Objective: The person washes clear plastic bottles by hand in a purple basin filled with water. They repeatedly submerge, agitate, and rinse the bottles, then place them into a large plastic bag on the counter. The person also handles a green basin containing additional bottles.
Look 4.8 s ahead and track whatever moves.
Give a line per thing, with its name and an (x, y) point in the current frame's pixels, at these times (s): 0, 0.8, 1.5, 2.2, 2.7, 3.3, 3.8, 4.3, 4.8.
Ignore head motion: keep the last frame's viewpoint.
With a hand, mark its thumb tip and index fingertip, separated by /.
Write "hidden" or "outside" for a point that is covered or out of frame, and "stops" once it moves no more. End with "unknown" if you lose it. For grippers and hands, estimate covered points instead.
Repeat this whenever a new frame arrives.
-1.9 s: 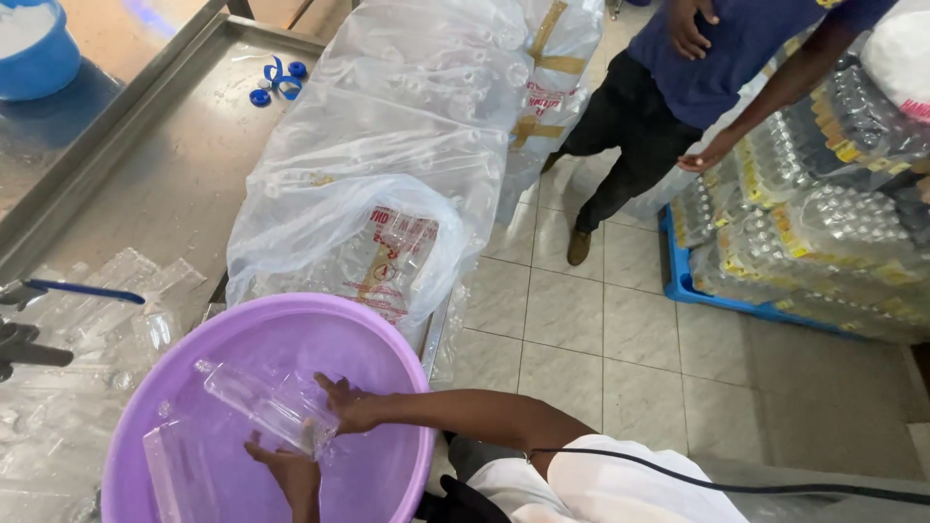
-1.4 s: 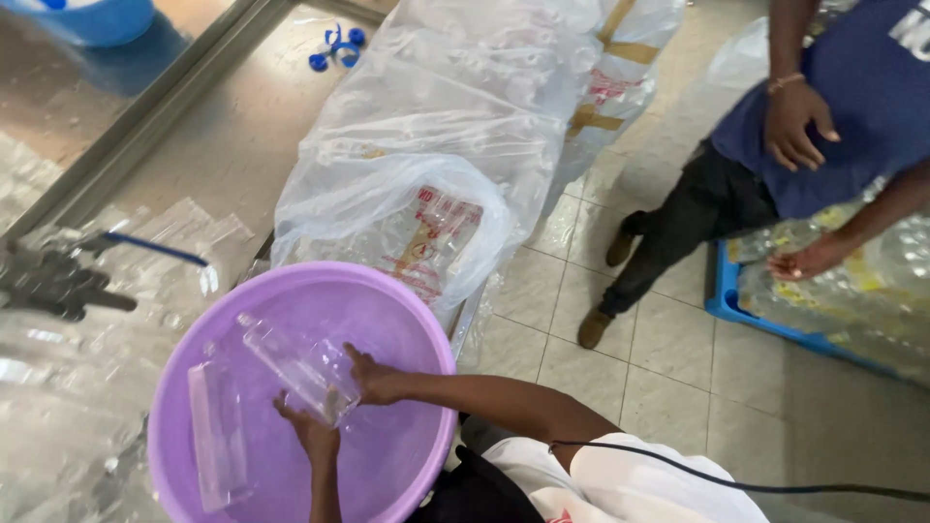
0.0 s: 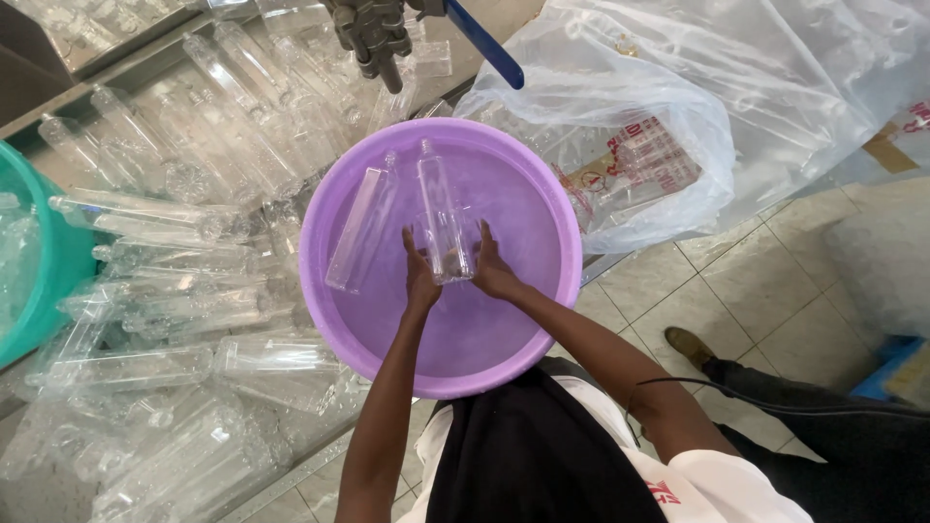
clear plastic bottle: (439, 254) (440, 249) (448, 304) (486, 277) (478, 314) (474, 310) (456, 338) (425, 355) (412, 320)
clear plastic bottle: (468, 241) (469, 235) (480, 271) (530, 259) (537, 292) (540, 287) (513, 332) (478, 350) (464, 314)
left hand: (458, 256)/(401, 220) (460, 248)/(407, 219) (419, 283)/(434, 285) (466, 260)/(453, 266) (455, 281)/(436, 284) (443, 285)/(416, 274) (428, 321)/(408, 292) (407, 325)/(384, 298) (394, 298)/(395, 278)
right hand: (451, 274)/(484, 219) (451, 270)/(485, 217) (468, 268)/(492, 244) (540, 247)/(547, 240) (546, 259)/(530, 260) (536, 257)/(510, 279) (519, 306)/(479, 317) (489, 348)/(469, 346) (457, 280)/(437, 296)

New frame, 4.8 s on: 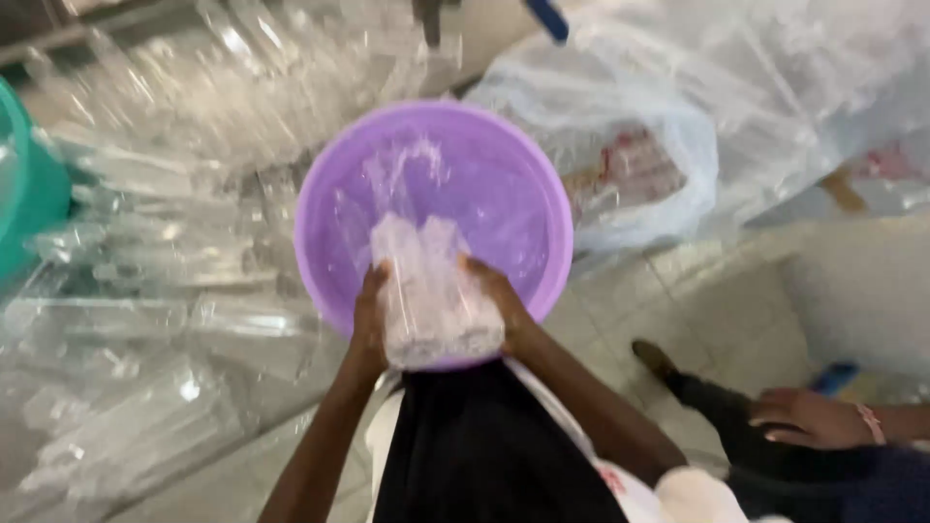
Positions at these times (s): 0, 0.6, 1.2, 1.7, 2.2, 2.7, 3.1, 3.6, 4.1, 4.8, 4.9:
clear plastic bottle: (353, 240) (353, 240) (353, 240) (353, 240) (353, 240) (353, 240) (353, 240) (380, 261) (405, 236) stops
clear plastic bottle: (389, 186) (389, 186) (389, 186) (389, 186) (389, 186) (389, 186) (389, 186) (405, 175) (432, 206) (455, 208) (453, 211)
clear plastic bottle: (407, 291) (407, 295) (397, 270) (370, 275) (327, 273) (264, 140) (247, 91) (247, 91) (247, 91) hidden hidden
clear plastic bottle: (461, 288) (475, 281) (475, 253) (469, 242) (420, 229) (309, 118) (285, 78) (285, 78) (285, 78) hidden hidden
left hand: (396, 262)/(395, 247) (372, 261)/(422, 269) (351, 231)/(405, 250) (321, 245)/(400, 236) (285, 260)/(337, 228) (200, 102)/(232, 125) (269, 147)/(251, 136) (395, 252)/(359, 264) (423, 223)/(390, 231) (419, 224)/(387, 223) (419, 224)/(387, 224)
right hand: (459, 252)/(434, 269) (497, 244)/(456, 264) (480, 218)/(432, 248) (480, 200)/(417, 238) (430, 188)/(383, 224) (278, 94)/(323, 103) (357, 107)/(355, 100) (443, 204)/(469, 196) (428, 229)/(454, 213) (423, 245)/(444, 209) (424, 244)/(445, 210)

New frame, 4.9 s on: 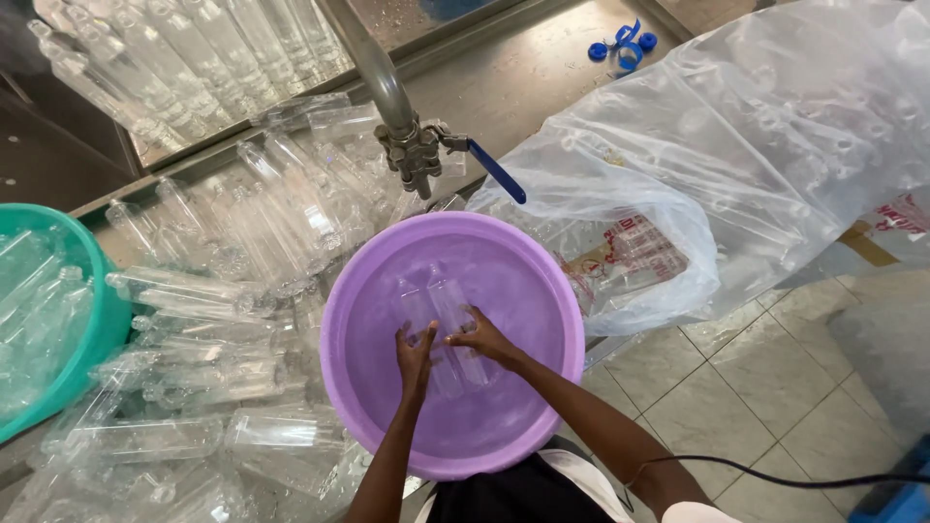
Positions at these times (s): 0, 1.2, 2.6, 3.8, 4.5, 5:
left hand: (437, 321)/(408, 321) (452, 328)/(418, 323) stops
right hand: (443, 340)/(461, 303) (448, 349)/(469, 308) (458, 348)/(480, 304) stops

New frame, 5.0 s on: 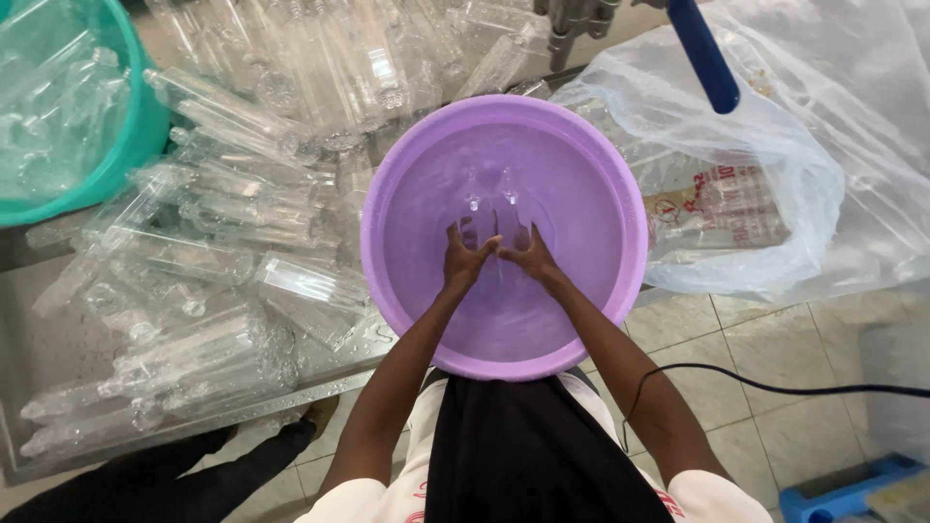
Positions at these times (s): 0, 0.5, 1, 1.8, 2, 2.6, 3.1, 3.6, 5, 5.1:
clear plastic bottle: (474, 232) (479, 228) (486, 224) (484, 235) (489, 234) (475, 239) (490, 275) (476, 265) (470, 308) (465, 303)
clear plastic bottle: (511, 230) (520, 214) (529, 209) (529, 218) (537, 216) (526, 232) (555, 283) (543, 266) (528, 311) (519, 302)
left hand: (501, 236)/(466, 219) (500, 235)/(467, 215) (502, 234)/(469, 217) (497, 227)/(470, 228) (503, 219)/(468, 219) (480, 224)/(481, 228) (488, 256)/(478, 234) (475, 247)/(454, 218) (459, 282)/(467, 262) (446, 276)/(452, 256)
right hand: (489, 255)/(530, 223) (493, 250)/(538, 217) (504, 243)/(529, 216) (506, 234)/(539, 216) (529, 215)/(534, 201) (574, 261)/(562, 263) (562, 280)/(537, 282) (556, 252)/(530, 260) (539, 298)/(483, 287) (571, 368)/(540, 280)

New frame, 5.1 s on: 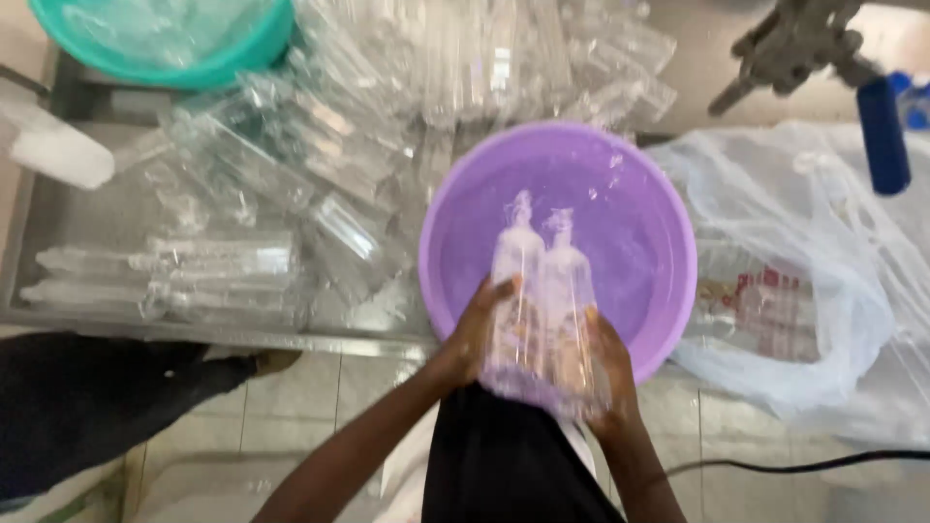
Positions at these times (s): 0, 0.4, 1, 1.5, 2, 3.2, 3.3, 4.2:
clear plastic bottle: (514, 308) (514, 297) (493, 268) (471, 259) (308, 162) hidden hidden hidden
clear plastic bottle: (568, 325) (582, 318) (588, 296) (586, 287) (401, 162) hidden hidden hidden
left hand: (515, 275)/(512, 261) (459, 344)/(503, 266) (467, 231)/(526, 250) (440, 223)/(521, 244) (307, 187)/(296, 194) (312, 38)/(290, 48) (310, 65)/(286, 62) (584, 250)/(585, 229)
right hand: (601, 404)/(593, 312) (615, 303)/(552, 297) (622, 277)/(540, 268) (603, 274)/(534, 265) (403, 188)/(397, 153) (450, 145)/(456, 104) (508, 193)/(514, 165) outside

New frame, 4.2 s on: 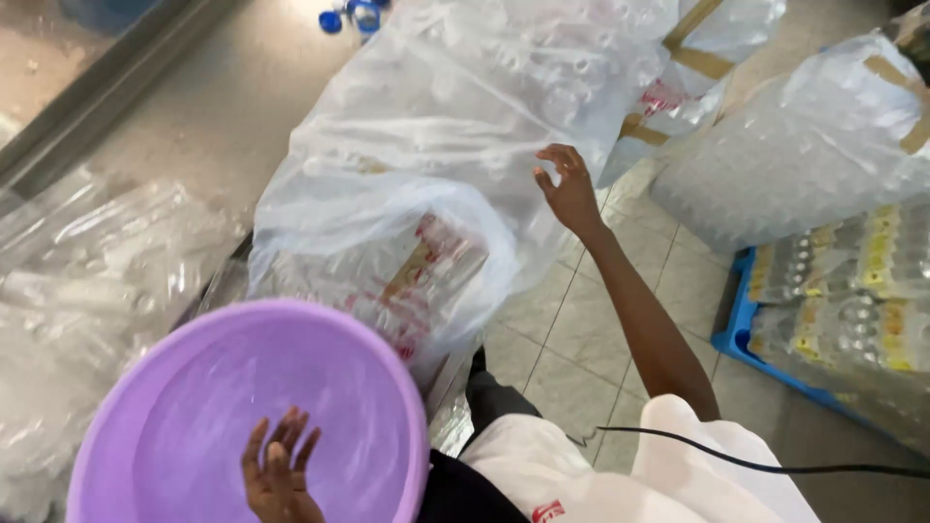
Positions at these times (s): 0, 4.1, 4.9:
large translucent plastic bag of bottles: (450, 153) (489, 84) (486, 93)
left hand: (276, 440)/(263, 415) (451, 75)/(411, 115) (402, 216)/(398, 206)
right hand: (538, 161)/(541, 146) (575, 20)/(565, 10) (459, 246)/(435, 231)

